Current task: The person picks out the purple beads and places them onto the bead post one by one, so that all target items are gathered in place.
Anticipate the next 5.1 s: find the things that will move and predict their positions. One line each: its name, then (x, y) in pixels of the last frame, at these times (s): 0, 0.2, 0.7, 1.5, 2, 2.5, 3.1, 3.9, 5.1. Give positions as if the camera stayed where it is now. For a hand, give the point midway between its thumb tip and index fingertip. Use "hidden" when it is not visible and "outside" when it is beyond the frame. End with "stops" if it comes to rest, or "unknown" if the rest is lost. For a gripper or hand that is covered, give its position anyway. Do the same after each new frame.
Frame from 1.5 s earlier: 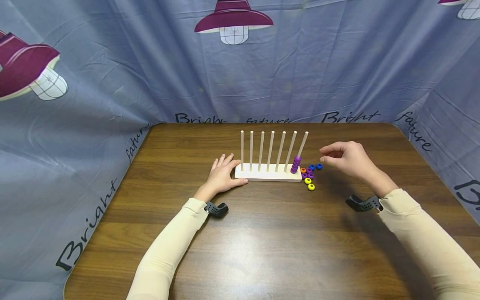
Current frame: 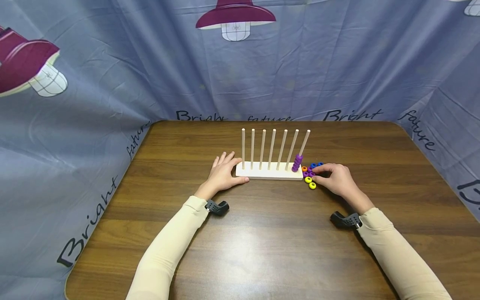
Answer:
purple bead: (311, 173) (311, 174) (311, 173) (314, 170) (315, 169) (315, 165) (317, 160) (322, 150) (321, 133)
right hand: (318, 175) (318, 175) (318, 175) (320, 172) (320, 170) (321, 166) (321, 160) (326, 152) (325, 134)

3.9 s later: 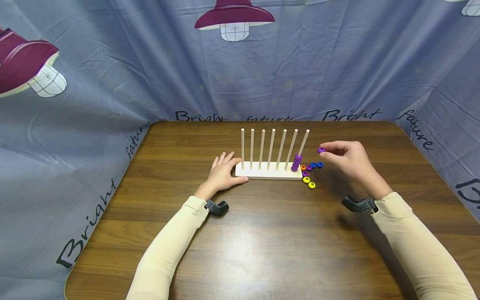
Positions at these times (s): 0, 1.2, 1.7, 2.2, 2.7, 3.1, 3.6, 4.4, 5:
purple bead: (321, 150) (320, 133) (315, 126) (310, 127) (309, 128) (309, 130) (308, 130) (308, 131) (300, 154)
right hand: (325, 151) (324, 134) (319, 127) (314, 128) stops

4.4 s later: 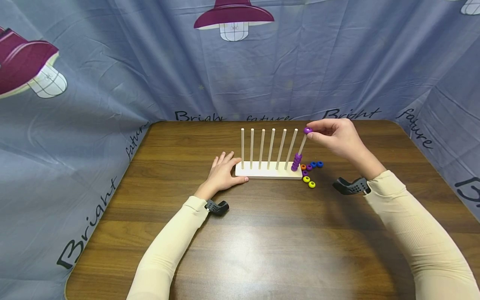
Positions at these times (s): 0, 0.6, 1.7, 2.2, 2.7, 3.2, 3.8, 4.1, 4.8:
purple bead: (307, 131) (299, 153) stops
right hand: (312, 132) (314, 131) (319, 147) (320, 156) (318, 162) (317, 164) (315, 165) (315, 167) (315, 172)

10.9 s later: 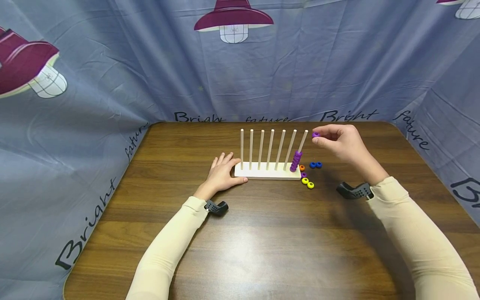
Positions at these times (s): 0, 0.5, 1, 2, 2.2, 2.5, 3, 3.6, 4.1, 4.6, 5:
purple bead: (316, 135) (311, 126) (307, 127) (307, 129) (307, 130) (306, 131) (306, 133) (305, 133) (299, 150) stops
right hand: (318, 137) (314, 128) (310, 128) (310, 130) (310, 131) (310, 133) (309, 134) (309, 134) (310, 135) (314, 138) (319, 142)

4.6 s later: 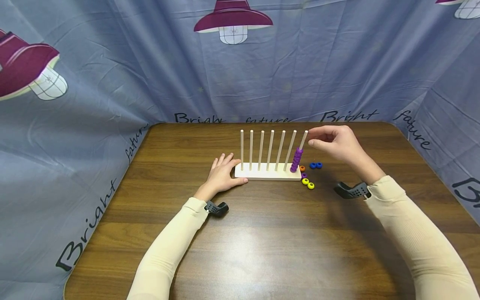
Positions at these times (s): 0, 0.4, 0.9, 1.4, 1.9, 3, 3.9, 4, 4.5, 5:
right hand: (314, 138) (319, 143) (320, 149) (317, 163) (315, 172) (311, 176) stops

